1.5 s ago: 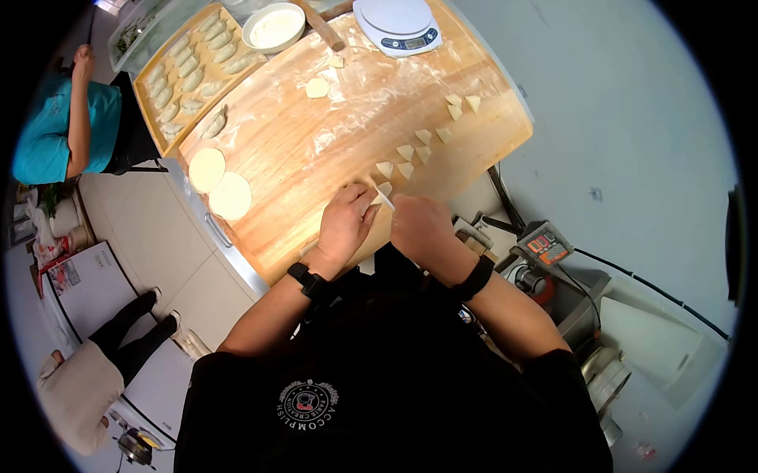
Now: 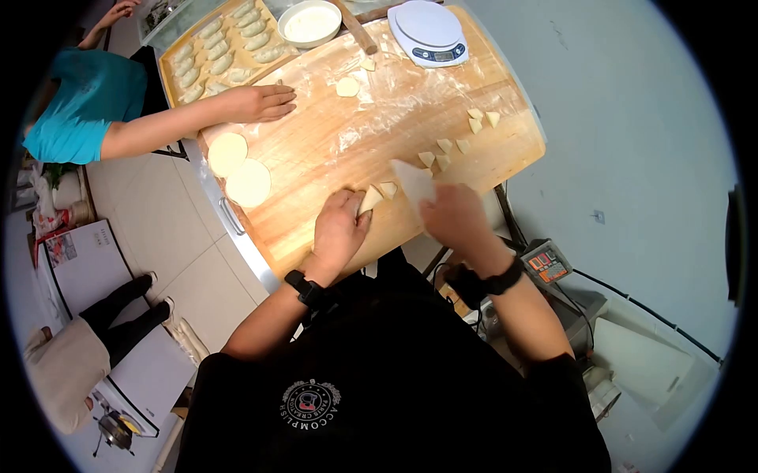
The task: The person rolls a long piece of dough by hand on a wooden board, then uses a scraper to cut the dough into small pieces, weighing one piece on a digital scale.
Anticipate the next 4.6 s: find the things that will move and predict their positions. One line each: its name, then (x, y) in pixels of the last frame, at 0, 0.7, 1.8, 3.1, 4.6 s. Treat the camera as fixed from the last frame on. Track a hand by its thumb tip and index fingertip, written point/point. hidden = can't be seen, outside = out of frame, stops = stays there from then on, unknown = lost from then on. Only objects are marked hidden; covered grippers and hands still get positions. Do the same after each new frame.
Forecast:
white plastic dough scraper: (413, 184) (508, 162) (512, 151) (511, 152) (383, 187)
long rolled dough log: (340, 226) (356, 221) (364, 191) (353, 200) (352, 215)
small cut dough piece: (387, 189) (405, 91) (396, 66) stops
left hand: (367, 214)/(364, 195) (413, 93)/(406, 84) (383, 184)/(380, 163) (375, 187)/(366, 167) (380, 204)/(380, 188)
right hand: (425, 203)/(434, 203) (511, 173)/(511, 173) (518, 167)/(518, 167) (519, 167)/(519, 166) (398, 209)/(398, 209)

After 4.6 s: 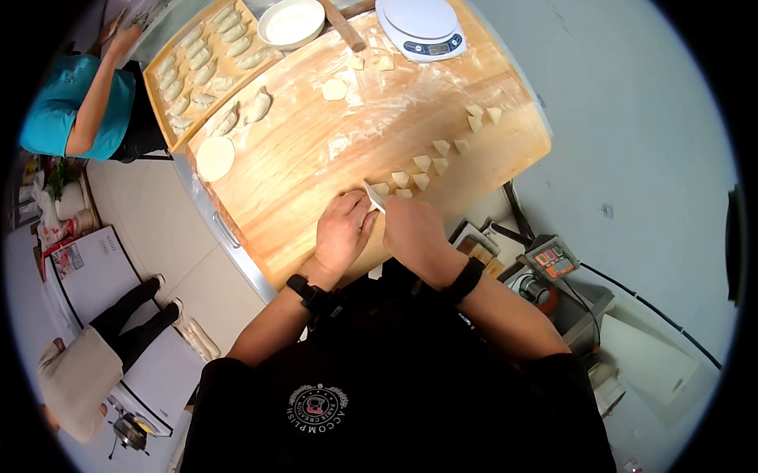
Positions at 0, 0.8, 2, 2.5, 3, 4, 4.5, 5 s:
white plastic dough scraper: (375, 197) (365, 211) (359, 223) (353, 220) (340, 227) (339, 245) (338, 239) (323, 246)
long rolled dough log: (343, 229) (327, 229) (331, 246) (327, 241) (319, 241) (323, 257) (318, 251) (309, 250)
left hand: (373, 215)/(372, 199) (355, 208)/(350, 200) (351, 236)/(351, 218) (341, 232)/(335, 220) (338, 230)/(332, 220) (338, 255)/(334, 240) (327, 252)/(319, 240) (322, 247)/(315, 239)
right hand: (392, 221)/(391, 221) (382, 226)/(389, 229) (378, 243)/(378, 244) (370, 239)/(375, 240) (362, 248)/(364, 248) (358, 265)/(362, 268) (351, 253)/(360, 256) (344, 265)/(347, 266)

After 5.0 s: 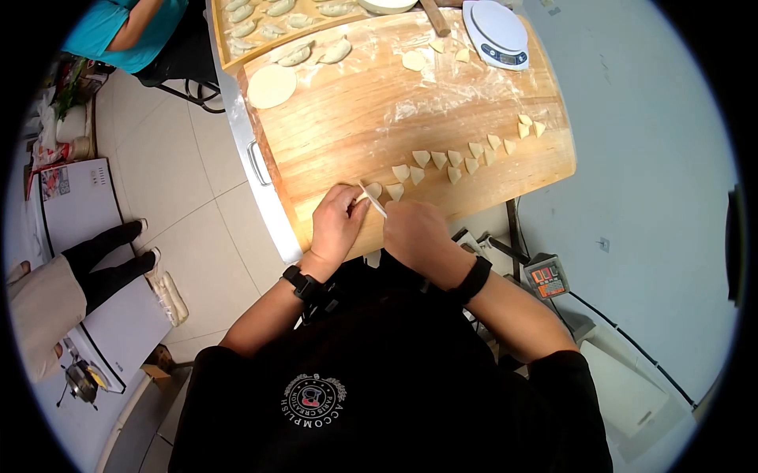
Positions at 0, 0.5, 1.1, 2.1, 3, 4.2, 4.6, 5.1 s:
white plastic dough scraper: (373, 200) (434, 198) (566, 182) (570, 143) (566, 144) (574, 125) stops
small cut dough piece: hidden (353, 199) (372, 178) (482, 29) (482, 29) (530, 85) (536, 88) (536, 88)
small cut dough piece: (526, 119) (526, 119) (526, 119) (526, 119) (526, 119) (526, 119) (527, 117) (505, 31)
left hand: (367, 202)/(362, 193) (362, 207)/(354, 192) (386, 185)/(387, 173) (500, 25)/(486, 18) (481, 60)/(475, 50) (540, 86)/(542, 77) (532, 117)/(527, 111) (503, 28)/(493, 19)
right hand: (391, 223)/(393, 226) (443, 208)/(451, 206) (565, 195)/(567, 199) (576, 162)/(572, 160) (571, 158)/(571, 161) (581, 140)/(579, 140) stops

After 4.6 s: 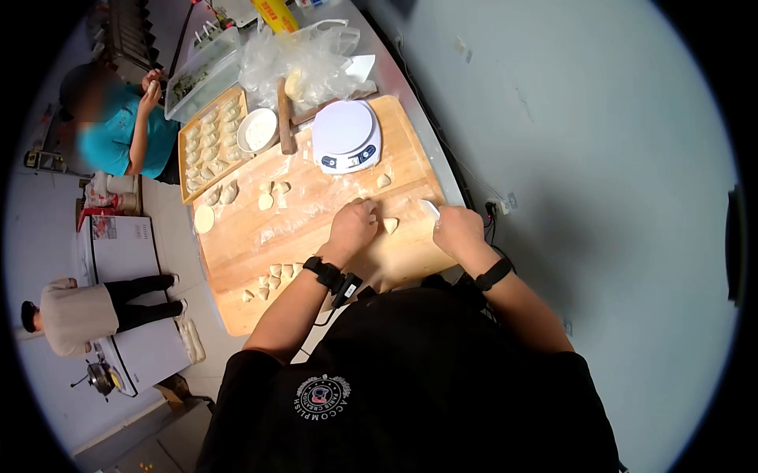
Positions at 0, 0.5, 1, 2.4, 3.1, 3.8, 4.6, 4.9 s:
small cut dough piece: (371, 216) (343, 130) (324, 180) stops
small cut dough piece: (368, 233) (368, 233) (368, 233) (369, 227) (290, 180) stops
small cut dough piece: (391, 225) (391, 225) (391, 225) (391, 225) (391, 225) (391, 225) (394, 221) (346, 142)
left hand: (374, 216)/(374, 209) (336, 132)/(331, 125) (315, 154)/(314, 141) (369, 232)/(374, 221) (323, 174)/(318, 166) (330, 142)/(339, 124) (396, 231)/(405, 219) (351, 150)/(349, 137)

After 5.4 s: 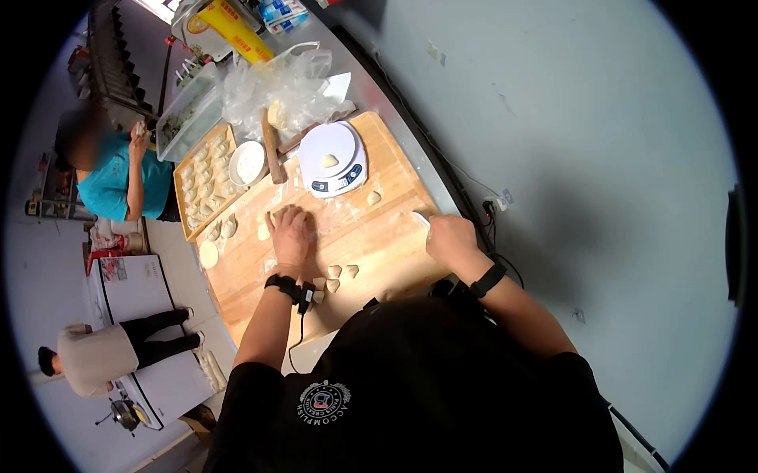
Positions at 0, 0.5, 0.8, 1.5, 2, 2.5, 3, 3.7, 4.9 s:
small cut dough piece: (329, 161) (329, 161) (330, 166) (305, 208) stops
small cut dough piece: (352, 271) (352, 271) (352, 271) (353, 261) (323, 158) (324, 158) (326, 159) (376, 221) (376, 221)
small cut dough piece: (334, 271) (334, 271) (334, 271) (334, 271) (334, 271) (334, 271) (334, 271) (333, 270) (329, 160)
left hand: (304, 220)/(303, 212) (313, 172)/(318, 155) (328, 173)/(334, 165) (351, 265)/(358, 253) (319, 167)/(314, 153) (312, 172)/(315, 151) (323, 171)/(331, 160) (337, 270)/(330, 260) (315, 174)/(321, 154)

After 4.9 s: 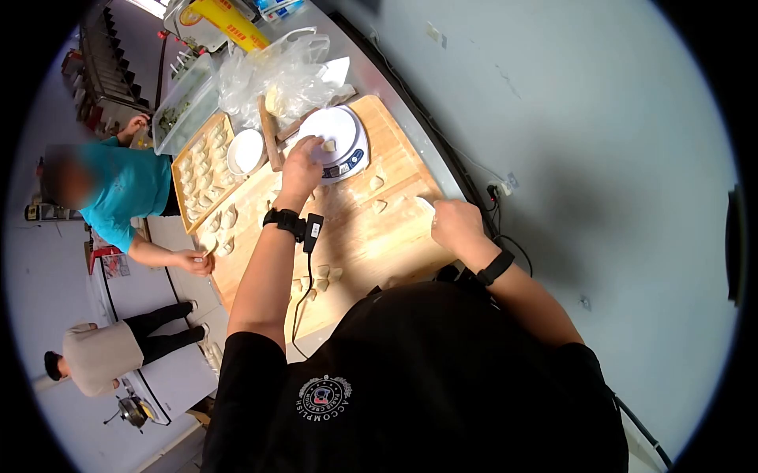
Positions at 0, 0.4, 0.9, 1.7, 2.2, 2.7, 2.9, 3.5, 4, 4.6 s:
small cut dough piece: (329, 145) (329, 150) (361, 220) (361, 220) (384, 225) stops
small cut dough piece: (335, 273) (335, 273) (335, 273) (325, 146) (328, 146) (329, 140) (320, 159) (284, 204) hidden hidden
small cut dough piece: (321, 271) (321, 271) (321, 271) (321, 271) (321, 271) (321, 271) (321, 271) (326, 262) (328, 144) (327, 145)
left hand: (315, 160)/(321, 139) (326, 159)/(333, 143) (347, 255)/(347, 243) (321, 149)/(315, 142) (379, 227)/(377, 222) (326, 153)/(335, 137) (320, 166)/(325, 157) (332, 265)/(332, 255) (327, 145)/(320, 130) (321, 155)/(328, 130)

